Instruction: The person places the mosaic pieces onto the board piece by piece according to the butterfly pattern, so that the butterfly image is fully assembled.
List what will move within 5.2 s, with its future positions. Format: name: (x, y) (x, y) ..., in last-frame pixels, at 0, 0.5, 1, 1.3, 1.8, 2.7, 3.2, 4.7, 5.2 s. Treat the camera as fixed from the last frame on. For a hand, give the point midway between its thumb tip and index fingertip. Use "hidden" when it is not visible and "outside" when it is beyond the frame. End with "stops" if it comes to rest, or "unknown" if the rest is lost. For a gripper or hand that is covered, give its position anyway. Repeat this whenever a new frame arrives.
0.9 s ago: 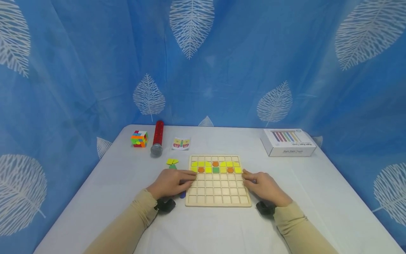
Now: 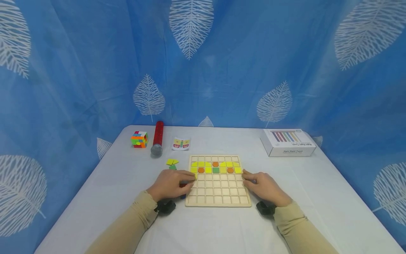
yellow square tile: hidden (175, 173) (175, 173) (175, 173) (178, 169) (202, 177) stops
yellow square tile: hidden (177, 180) (177, 180) (177, 180) (177, 180) hidden hidden (183, 173) (209, 175)
left hand: (195, 182) (166, 161) (172, 165) (171, 164) (181, 165) (204, 176) (202, 175) (186, 172) (210, 173)

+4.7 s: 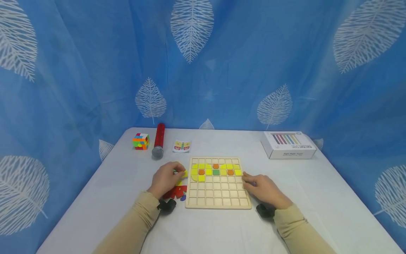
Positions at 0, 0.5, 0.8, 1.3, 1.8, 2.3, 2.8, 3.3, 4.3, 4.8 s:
yellow square tile: (184, 175) (209, 177) stops
green square tile: (174, 169) (174, 169) (174, 169) (174, 169) (174, 169) (203, 171) (217, 177) stops
left hand: (186, 174) (210, 175) (211, 177) (190, 168) (175, 169) (203, 171) (217, 176) (217, 178) (180, 184) (180, 185)

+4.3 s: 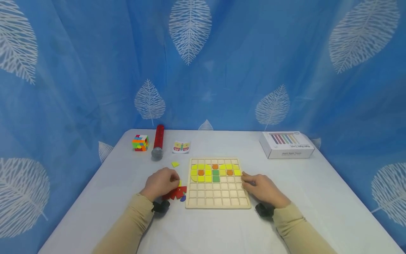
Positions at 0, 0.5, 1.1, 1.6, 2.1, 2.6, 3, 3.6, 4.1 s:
yellow square tile: (180, 183) (179, 183) (177, 183) (178, 183) (180, 182) (209, 176) (224, 179) stops
left hand: (180, 184) (180, 185) (181, 187) (181, 187) (181, 179) (211, 172) (226, 176) (225, 178) (185, 174)

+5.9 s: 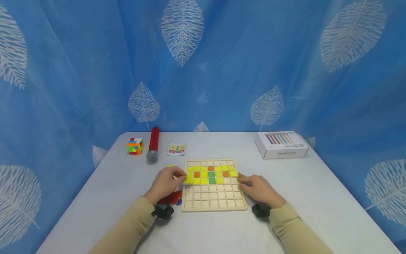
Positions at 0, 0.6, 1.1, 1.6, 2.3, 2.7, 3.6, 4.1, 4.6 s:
yellow square tile: (188, 181) (224, 179) stops
yellow quarter-circle tile: (171, 167) (171, 167) (171, 167) (171, 167) (171, 167) (171, 168) (176, 166) (220, 177) (235, 180)
left hand: (187, 178) (224, 176) (227, 179) (219, 173) (173, 168) (173, 170) (179, 168) (222, 179) (237, 183)

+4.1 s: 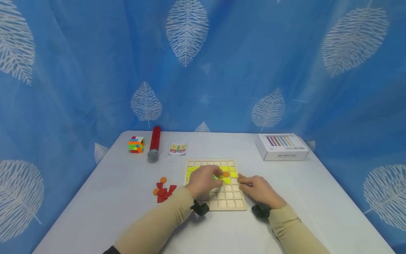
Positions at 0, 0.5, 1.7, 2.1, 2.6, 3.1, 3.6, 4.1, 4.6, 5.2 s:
yellow quarter-circle tile: (221, 177) (236, 180) stops
left hand: (223, 179) (237, 184) (168, 166) (156, 175) (160, 178) (160, 185) stops

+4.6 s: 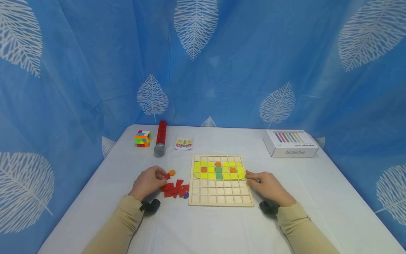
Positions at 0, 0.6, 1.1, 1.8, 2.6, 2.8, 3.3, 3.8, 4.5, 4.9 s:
red quarter-circle tile: (167, 176) (165, 176) (168, 173) (196, 182) stops
left hand: (166, 180) (165, 180) (171, 179) (197, 187) (196, 186) (189, 177) (170, 172) (173, 174) (180, 180) (173, 183)

